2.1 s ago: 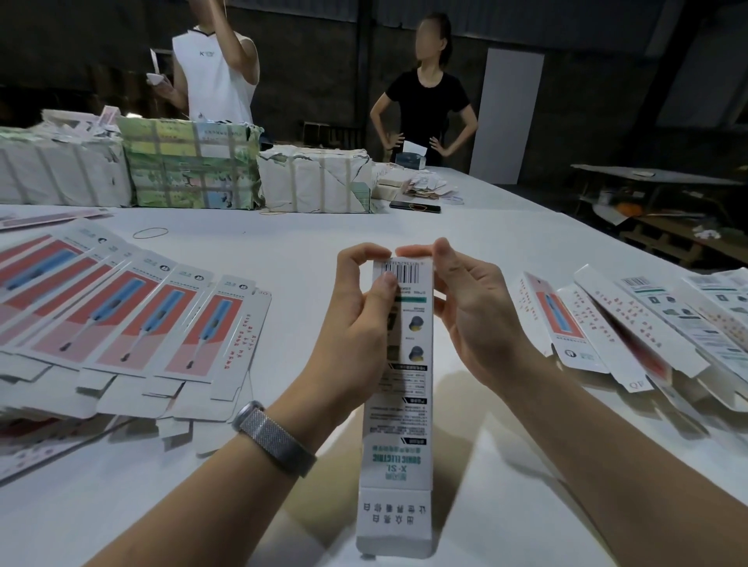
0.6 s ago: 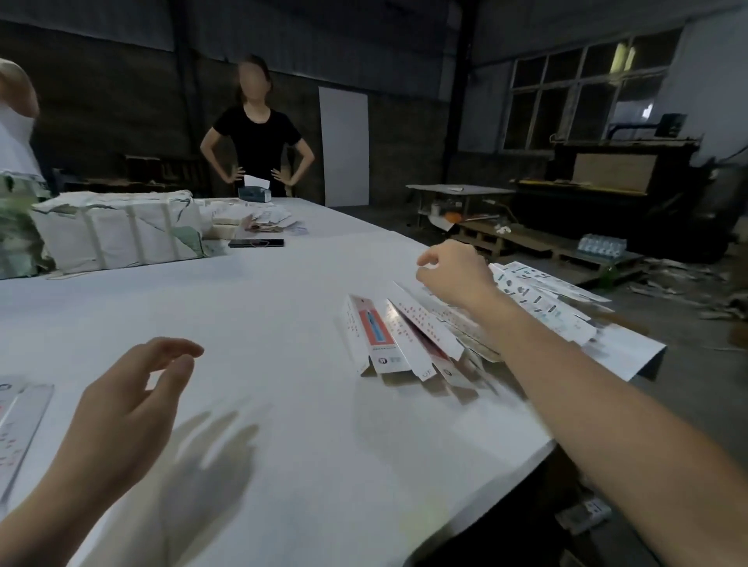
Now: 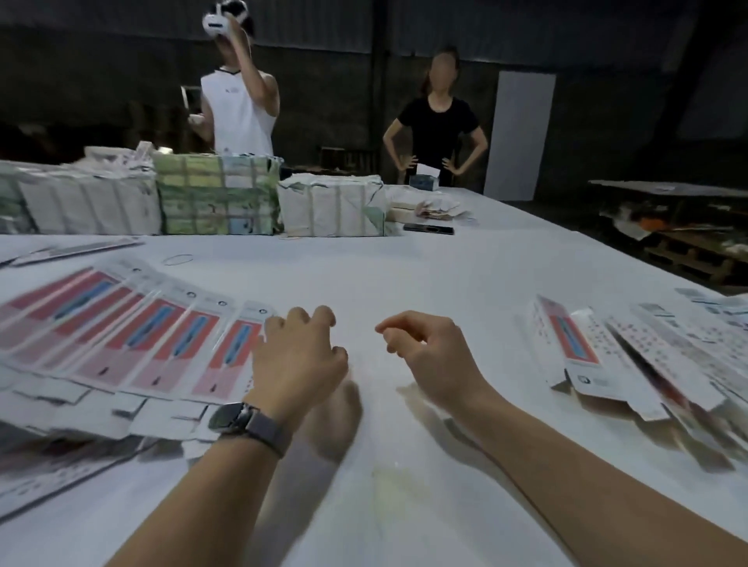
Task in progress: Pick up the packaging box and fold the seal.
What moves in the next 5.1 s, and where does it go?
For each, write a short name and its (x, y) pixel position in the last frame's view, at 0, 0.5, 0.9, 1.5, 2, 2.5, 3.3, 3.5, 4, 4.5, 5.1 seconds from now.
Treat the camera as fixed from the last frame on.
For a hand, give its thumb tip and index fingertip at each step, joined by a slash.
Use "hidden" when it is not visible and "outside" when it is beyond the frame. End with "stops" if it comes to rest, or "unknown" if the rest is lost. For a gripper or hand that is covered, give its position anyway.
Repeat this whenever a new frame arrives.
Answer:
white and pink toothbrush box: (234, 358) (253, 362) (326, 287) (391, 371) (387, 395) (394, 399) (407, 393) (407, 394) (408, 404) (412, 408) (424, 422)
left hand: (336, 346)/(331, 321) (305, 360)/(308, 328) (320, 303)/(329, 243) (371, 286)/(424, 292) (374, 298)/(417, 304) (405, 300)/(427, 297) (381, 293)/(383, 260) (383, 293)/(391, 269) (388, 296)/(402, 284) (396, 299)/(398, 272) (419, 309)/(425, 287)
right hand: (388, 330)/(374, 334) (410, 322)/(395, 324) (405, 315)/(396, 306) (406, 306)/(413, 263) (403, 300)/(401, 283) (415, 287)/(427, 307) (421, 290)/(420, 261) (422, 292)/(423, 260) (423, 298)/(406, 293) (427, 301)/(422, 273) (431, 295)/(417, 295)

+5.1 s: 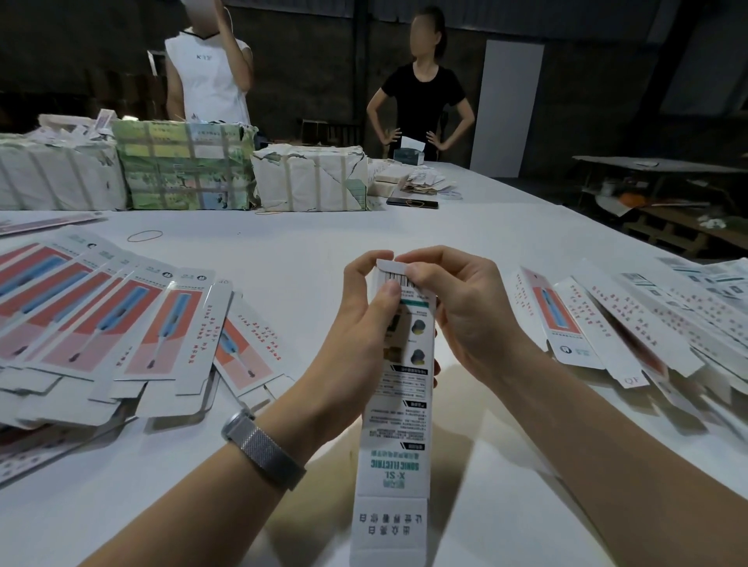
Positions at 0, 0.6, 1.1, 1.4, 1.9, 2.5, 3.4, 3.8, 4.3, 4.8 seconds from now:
white and pink toothbrush box: (400, 397) (402, 394) (385, 391) (392, 376) (473, 288) (668, 325) (636, 319) stops
white and pink toothbrush box: (168, 331) (168, 331) (168, 331) (168, 331) (168, 331) (168, 331) (168, 331) (190, 329) (331, 293) (336, 334)
left hand: (397, 280)/(402, 256) (397, 283)/(400, 242) (378, 271)/(389, 255) (372, 258)/(380, 235) (393, 258)/(349, 206) (399, 299)/(404, 274) (269, 333)/(270, 298) (244, 330)/(252, 300) (346, 279)/(330, 210) (336, 252)/(390, 256)
right hand: (409, 264)/(394, 266) (426, 254)/(407, 271) (429, 238)/(389, 253) (451, 225)/(389, 231) (416, 268)/(423, 212) (639, 288)/(653, 274) (398, 257)/(376, 274) (388, 262)/(367, 279) (393, 246)/(389, 237) (366, 269)/(379, 213)

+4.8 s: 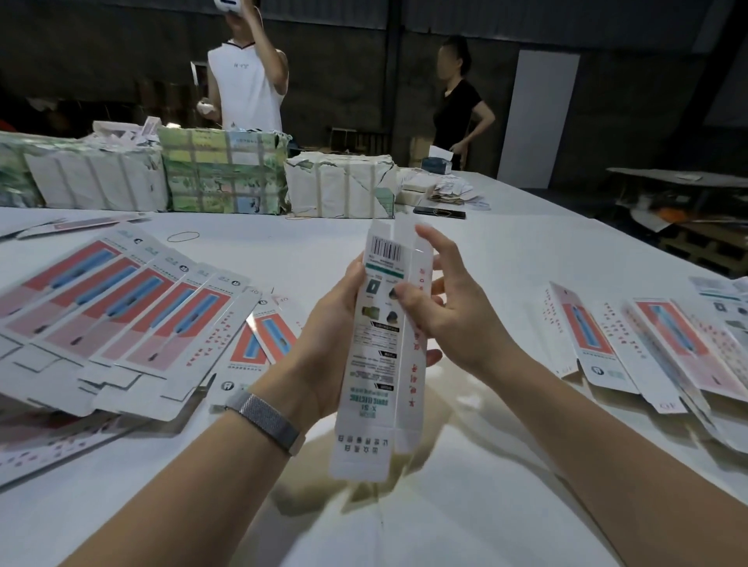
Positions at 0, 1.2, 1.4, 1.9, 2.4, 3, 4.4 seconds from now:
white and pink toothbrush box: (383, 345) (405, 382) (413, 385) (412, 378) (408, 380) (415, 390) (427, 393)
left hand: (369, 260)/(423, 267) (404, 275)/(420, 268) (402, 278)/(406, 250) (381, 272)/(396, 256) (388, 272)/(403, 257) (402, 278)/(413, 261) (441, 300)/(418, 246)
right hand: (398, 278)/(414, 224) (424, 258)/(443, 280) (425, 258)/(440, 261) (425, 257)/(416, 241) (429, 266)/(411, 267) (442, 256)/(425, 275) (439, 270)/(452, 290)

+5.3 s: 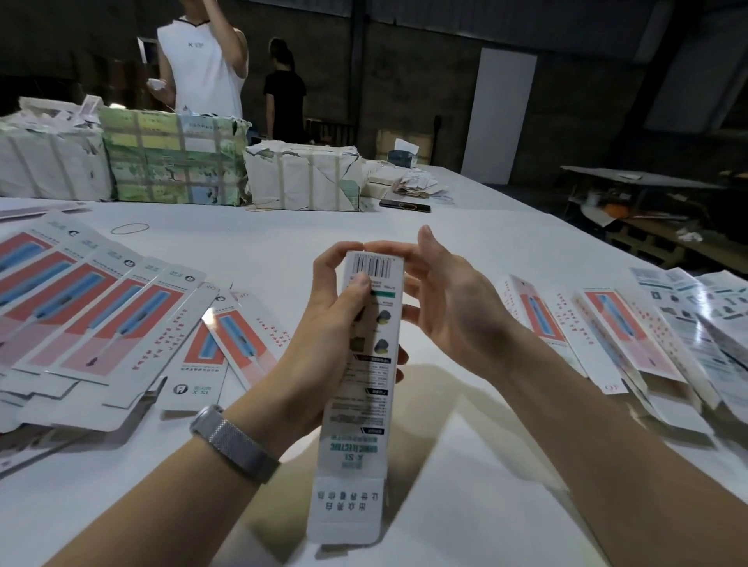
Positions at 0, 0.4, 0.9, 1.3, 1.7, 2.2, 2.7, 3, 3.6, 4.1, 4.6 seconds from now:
white and pink toothbrush box: (363, 386) (414, 352) (656, 334) hidden hidden hidden hidden hidden hidden hidden hidden
white and pink toothbrush box: (245, 343) (245, 343) (245, 343) (245, 343) (245, 343) (246, 343) (322, 308) (342, 337) (342, 380) (367, 395) (369, 386)
left hand: (363, 271)/(368, 246) (378, 255)/(367, 209) (385, 291)/(390, 263) (386, 334)/(376, 319) (321, 336)/(303, 310) (311, 358)/(319, 308) (322, 280)/(321, 201) (356, 278)/(362, 232) (339, 271)/(390, 277) (376, 283)/(381, 258) (362, 264)/(360, 248)
right hand: (418, 226)/(365, 247) (364, 291)/(378, 219) (603, 297)/(613, 288) (549, 233)/(547, 236) (365, 257)/(343, 270) (379, 268)/(361, 285) (382, 262)/(378, 246) (363, 279)/(376, 247) (366, 282)/(371, 227) (393, 264)/(419, 249) (389, 262)/(402, 222)

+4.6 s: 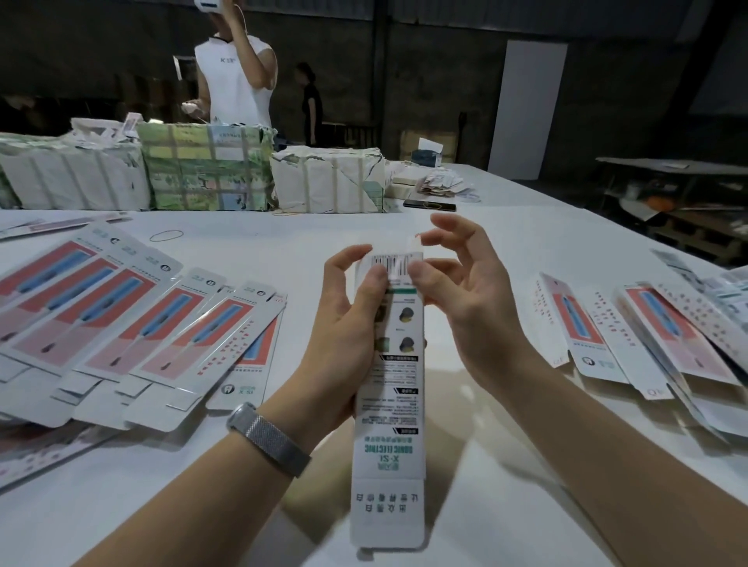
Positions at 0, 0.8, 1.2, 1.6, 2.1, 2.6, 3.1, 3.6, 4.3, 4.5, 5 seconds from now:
white and pink toothbrush box: (392, 392) (395, 399) (401, 401) (404, 409) (407, 410) (407, 410) (389, 409) (440, 333) outside (723, 281) (723, 281)
left hand: (384, 265)/(382, 249) (386, 270)/(396, 271) (395, 275)/(385, 246) (407, 285)/(416, 280) (412, 290)/(406, 258) (416, 295)/(410, 255) (391, 276)/(393, 268) (380, 243)/(364, 202) (384, 269)/(403, 259) (381, 281)/(406, 280) (305, 333)/(296, 299)
right hand: (411, 263)/(424, 222) (417, 271)/(419, 244) (418, 276)/(434, 224) (416, 266)/(413, 251) (417, 271)/(409, 277) (423, 261)/(418, 278) (440, 238)/(391, 269) (395, 299)/(390, 250) (659, 302)/(679, 282) (595, 248)/(600, 256) (376, 283)/(362, 297)

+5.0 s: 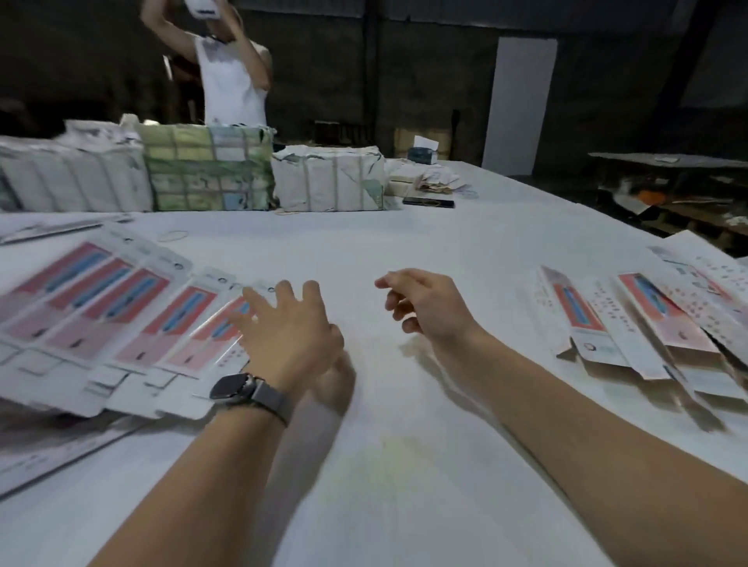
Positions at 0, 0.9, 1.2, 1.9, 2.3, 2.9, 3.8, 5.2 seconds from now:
white and pink toothbrush box: (213, 337) (365, 301) (390, 333) (391, 360) (406, 367) (404, 362) (413, 364) (424, 381)
left hand: (321, 325)/(310, 293) (362, 253)/(355, 202) (380, 258)/(412, 252) (381, 258)/(434, 281) (414, 269)/(451, 307) (384, 259)/(396, 233) (396, 264)/(383, 222) (417, 272)/(418, 240)
right hand: (389, 276)/(376, 289) (407, 253)/(408, 234) (402, 255)/(422, 223) (415, 260)/(417, 230) (424, 242)/(455, 244) (424, 250)/(454, 208) (431, 255)/(417, 255) (441, 254)/(432, 264)

